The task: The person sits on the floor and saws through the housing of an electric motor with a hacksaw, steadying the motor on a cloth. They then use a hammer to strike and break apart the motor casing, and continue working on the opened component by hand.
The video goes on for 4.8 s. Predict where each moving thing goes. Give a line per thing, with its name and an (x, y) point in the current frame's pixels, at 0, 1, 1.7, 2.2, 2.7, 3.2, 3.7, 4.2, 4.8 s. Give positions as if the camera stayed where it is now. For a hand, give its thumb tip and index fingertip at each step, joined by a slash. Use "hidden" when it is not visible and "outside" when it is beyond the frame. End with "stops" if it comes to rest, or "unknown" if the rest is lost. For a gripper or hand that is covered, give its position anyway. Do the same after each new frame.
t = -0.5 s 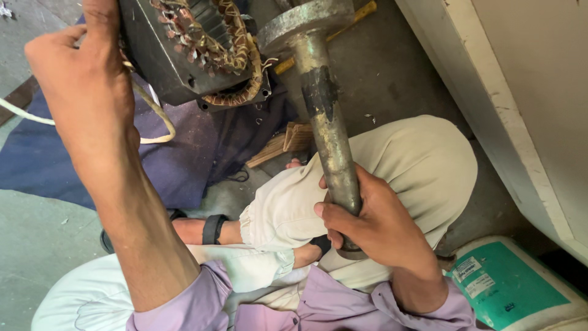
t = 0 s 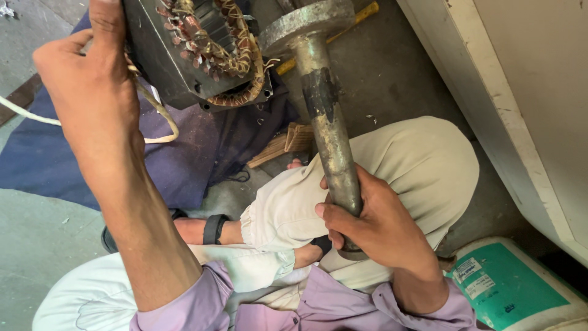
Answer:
dark motor stator with copper windings and white cord: (198, 50) (209, 61) (214, 44) (214, 44) (213, 46) (235, 46) (228, 50) (230, 50) (229, 44)
metal hammer with disc-shaped head: (324, 115) (329, 110) (509, 230) (409, 231) (433, 280) hidden hidden hidden hidden
flat steel chisel bar: hidden (131, 90) (102, 160) (139, 147) (146, 189) stops
hacksaw: hidden hidden outside outside outside outside outside outside (225, 11)
left hand: outside/(126, 68) (150, 45)/(164, 79) (113, 112)/(123, 113) (153, 133)/(121, 129) (155, 70)/(161, 48) (213, 26)/(203, 63) (191, 31)/(195, 54) (190, 33)/(194, 53) (193, 21)/(198, 54)
right hand: (320, 212)/(322, 190) (325, 211)/(325, 185) (472, 281)/(483, 267) (404, 240)/(421, 229) (482, 228)/(484, 218) (304, 73)/(326, 35) (293, 45)/(318, 33) (291, 50)/(301, 52) (269, 101)/(273, 100)

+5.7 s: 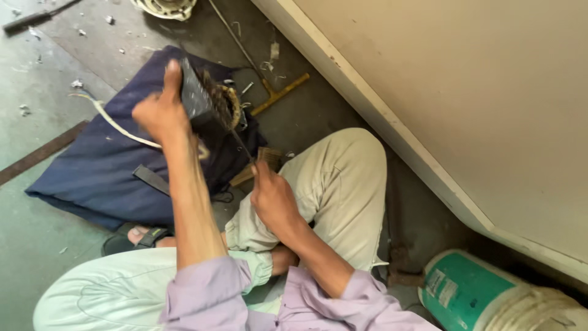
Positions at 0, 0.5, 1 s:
hacksaw: (228, 125) (223, 110) (222, 136)
left hand: (174, 63)/(180, 103) (184, 61)/(181, 106) (168, 62)/(177, 88)

